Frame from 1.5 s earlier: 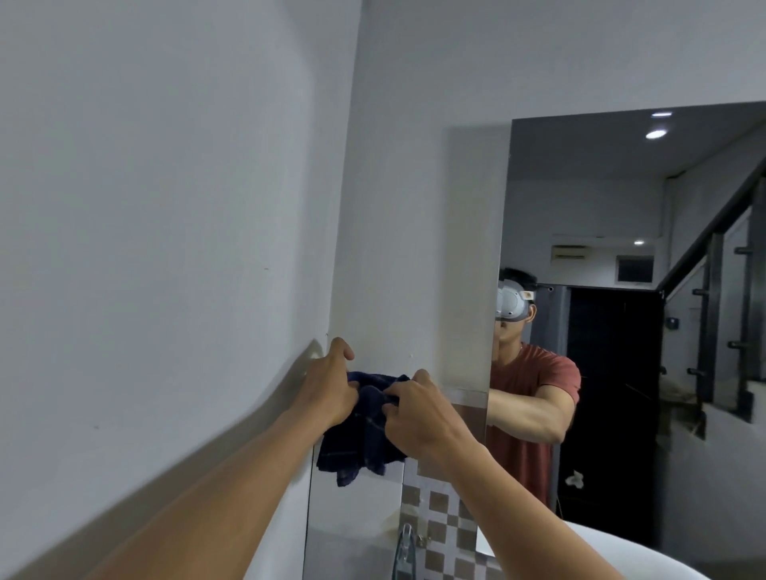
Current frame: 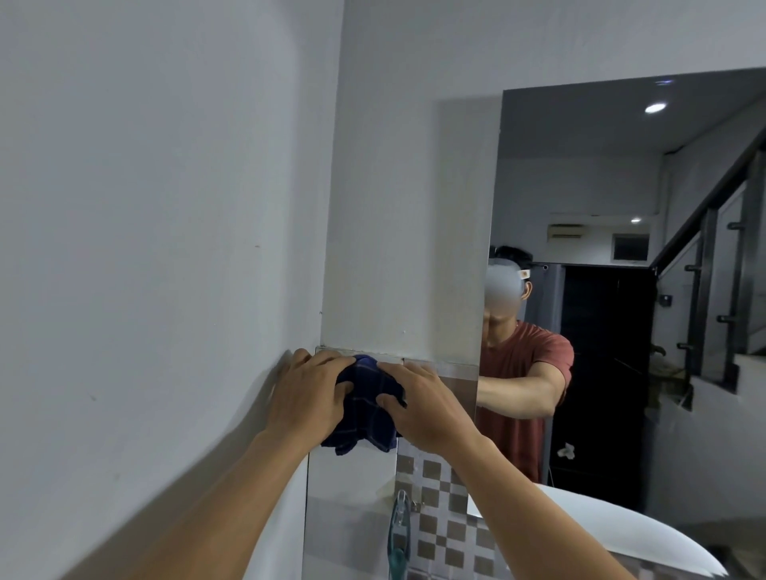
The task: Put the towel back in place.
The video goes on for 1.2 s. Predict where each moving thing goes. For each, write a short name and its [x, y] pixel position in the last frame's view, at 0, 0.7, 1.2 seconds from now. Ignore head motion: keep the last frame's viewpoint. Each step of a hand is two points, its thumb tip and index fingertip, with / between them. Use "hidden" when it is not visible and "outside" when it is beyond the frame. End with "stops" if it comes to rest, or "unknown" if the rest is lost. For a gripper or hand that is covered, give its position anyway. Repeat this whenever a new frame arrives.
left hand: [347, 377]/[360, 353] [340, 377]/[349, 369] [352, 376]/[361, 356]
right hand: [381, 388]/[379, 356] [388, 386]/[375, 371] [391, 386]/[378, 351]

